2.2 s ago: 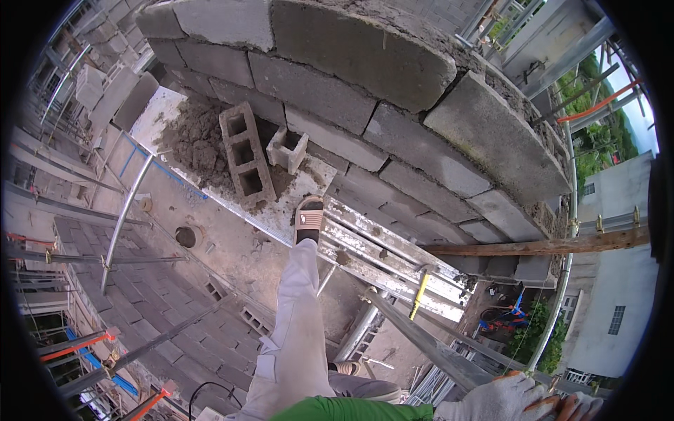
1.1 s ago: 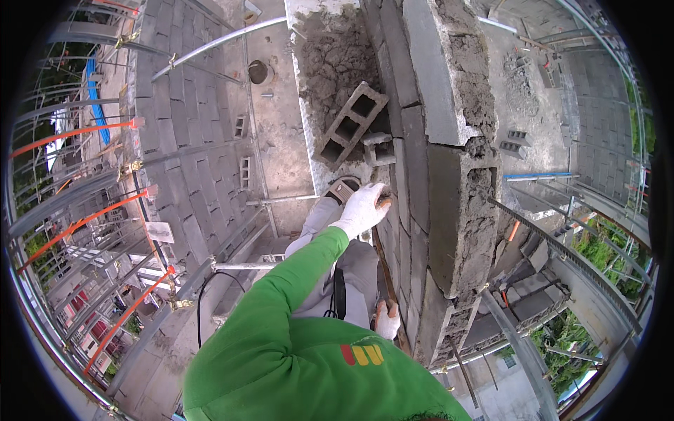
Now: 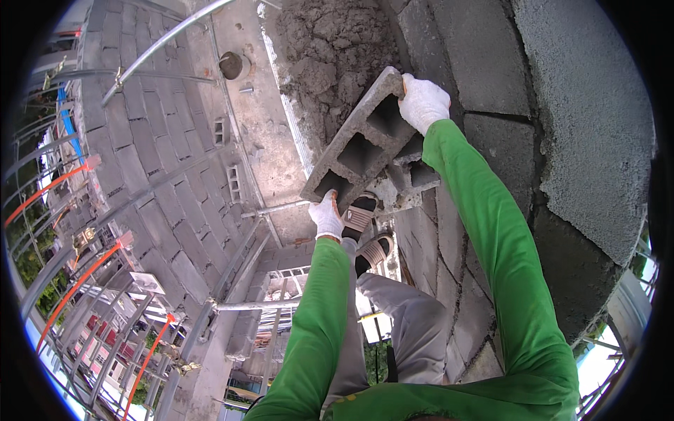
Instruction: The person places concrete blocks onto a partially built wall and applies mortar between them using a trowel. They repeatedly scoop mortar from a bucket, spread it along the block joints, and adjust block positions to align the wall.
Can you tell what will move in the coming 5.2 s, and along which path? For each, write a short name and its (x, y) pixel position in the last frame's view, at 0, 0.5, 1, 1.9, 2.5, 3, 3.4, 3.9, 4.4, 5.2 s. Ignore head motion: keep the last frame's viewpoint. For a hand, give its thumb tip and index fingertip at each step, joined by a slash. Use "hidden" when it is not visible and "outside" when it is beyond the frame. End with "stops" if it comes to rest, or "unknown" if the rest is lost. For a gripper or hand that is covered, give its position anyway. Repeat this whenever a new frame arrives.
three-cell concrete block, darker grey: (363, 142) (330, 217) (394, 299) (403, 317) (378, 300) (376, 284) (378, 296) stops
small broken concrete block piece: (414, 172) (414, 172) (414, 172) (414, 172) (414, 172) (414, 187) (415, 198) (380, 99) (378, 94) (389, 152)
left hand: (334, 191)/(322, 190) (255, 243)/(244, 233) (306, 266)/(291, 252) (413, 286)/(418, 282) (402, 279)/(406, 275) (402, 271)/(406, 267) (411, 263)/(415, 255) (399, 146)/(400, 114) (368, 128)/(390, 112) (394, 179)/(405, 173)
right hand: (401, 102)/(408, 88) (420, 215)/(439, 202) (439, 324)/(442, 321) (390, 354)/(388, 351) (361, 333)/(357, 331) (355, 314)/(350, 314) (354, 322)/(342, 328) (347, 328)/(343, 328) (352, 342)/(354, 346) (359, 342)/(358, 344)

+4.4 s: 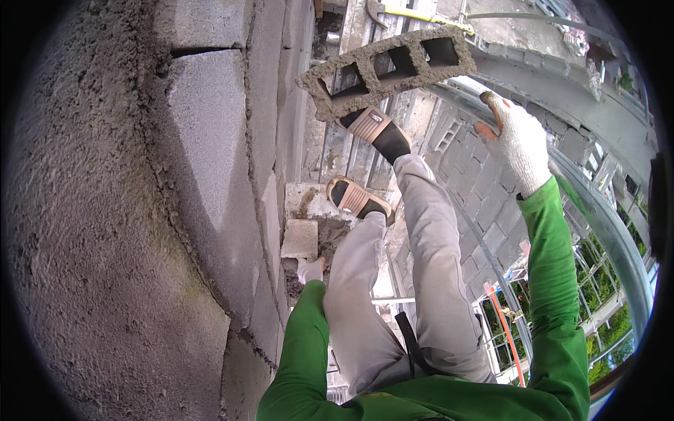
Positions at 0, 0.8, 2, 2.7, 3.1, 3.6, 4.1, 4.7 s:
small broken concrete block piece: (300, 239) (308, 230) hidden hidden hidden outside stops
left hand: (321, 258)/(301, 253) (318, 260)/(307, 257) outside outside outside (419, 125)/(396, 100) (393, 225)/(382, 177) (400, 366)/(381, 341)
right hand: (479, 126)/(485, 98) (469, 138)/(475, 116) (453, 270)/(453, 261) (447, 272)/(448, 263) (456, 254)/(457, 243) (508, 207)/(522, 171) (531, 169)/(540, 140) (551, 147)/(556, 118)

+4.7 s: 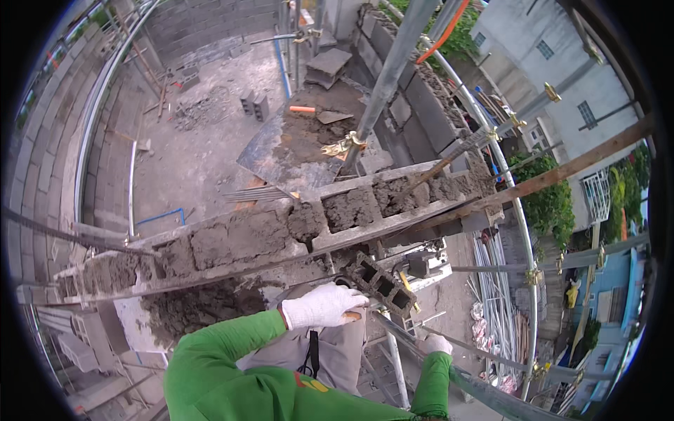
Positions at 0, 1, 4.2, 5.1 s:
orange-handled trowel: (324, 115) (324, 115) (277, 50) (158, 361)
left hand: (357, 319)/(365, 302) (253, 268)/(244, 249) (313, 80)/(314, 92) (253, 398)/(252, 392)
right hand: (418, 343)/(427, 341) (422, 317)/(393, 290) unknown

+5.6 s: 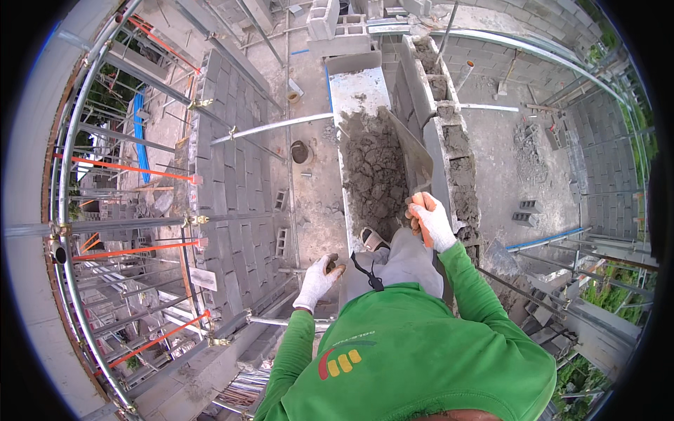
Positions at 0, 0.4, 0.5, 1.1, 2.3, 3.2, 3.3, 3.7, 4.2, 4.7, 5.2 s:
orange-handled trowel: (413, 168) (408, 109) (401, 92) (371, 16) (399, 20) outside outside outside outside outside outside
three-cell concrete block, light grey: (322, 17) (322, 17) (322, 17) (322, 17) (323, 21) (336, 18) (336, 17) (335, 14) (340, 26) (344, 25) (347, 25)
left hand: (343, 270)/(333, 258) (325, 296)/(325, 297) (328, 287)/(328, 289) (323, 58)/(318, 57) (333, 24)/(325, 25) (347, 20)/(337, 21) (345, 18)/(336, 19) (339, 9)/(336, 9) (335, 24)/(324, 23) (332, 22)/(326, 23) (309, 12)/(307, 16)
right hand: (410, 207)/(410, 204) (407, 150)/(413, 154) (398, 132)/(403, 135) (362, 33)/(368, 34) (388, 27)/(394, 29) outside outside outside outside outside outside

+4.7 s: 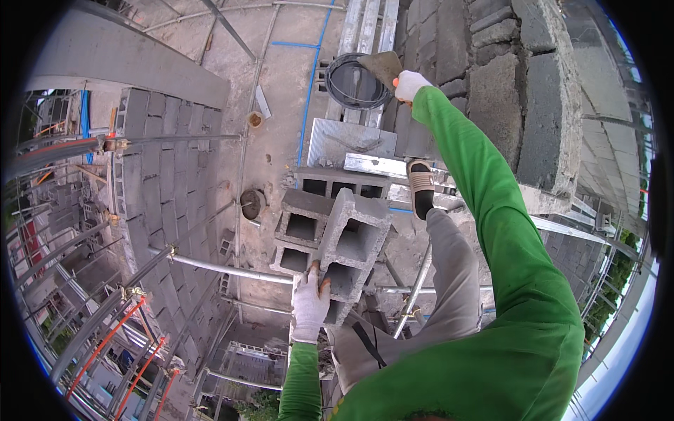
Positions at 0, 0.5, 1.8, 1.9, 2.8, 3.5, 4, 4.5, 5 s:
orange-handled trowel: (383, 69) (374, 64) (375, 55) (375, 56) (385, 87) (401, 161) (395, 161) (393, 154) (390, 155)
three-cell concrete block, light grey: (348, 253) (356, 241) stops
beige plastic cup: hidden (356, 83) (356, 83) (356, 83) (348, 86) (347, 78) (363, 82) (355, 64) (336, 103)
left hand: (326, 283)/(314, 263) (283, 254)/(278, 246) (331, 94)/(329, 89) (330, 96)/(328, 91) (344, 93)/(348, 86) (350, 83)/(351, 79) (366, 74)/(367, 71) (355, 62)/(360, 60) (346, 92)/(344, 91)
right hand: (399, 92)/(400, 91) (392, 73)/(390, 70) (391, 67)/(391, 66) (392, 59)/(393, 58) (408, 110)/(406, 102) (426, 208)/(423, 189) (418, 212)/(415, 191) (412, 203)/(412, 187) (407, 205)/(408, 191)

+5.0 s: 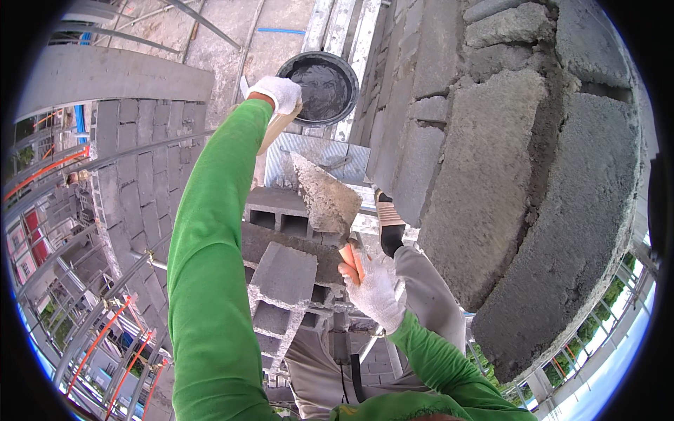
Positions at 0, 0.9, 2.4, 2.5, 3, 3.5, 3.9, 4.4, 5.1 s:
orange-handled trowel: (331, 203) (362, 188) (197, 356) (188, 355) (194, 349) (194, 355) (192, 364) (191, 370) (176, 360)
beige plastic cup: (277, 124) (196, 166) (275, 402) (280, 404) (285, 404) (292, 416) (299, 409) (295, 403) (281, 404)
left hand: (290, 109)/(290, 106) (195, 187)/(194, 166) (286, 407)/(282, 406) (290, 408)/(286, 407) (293, 406)/(292, 406) (297, 416)/(297, 416) (304, 410)/(304, 410) (299, 404)/(300, 404) (282, 405)/(285, 406)
right hand: (343, 272)/(349, 253) (391, 253)/(395, 232) (234, 378)/(241, 381) (222, 376)/(228, 379) (222, 362)/(225, 365) (203, 357)/(204, 357) (202, 368)/(204, 369) (199, 372)/(200, 374) (176, 360)/(173, 356)

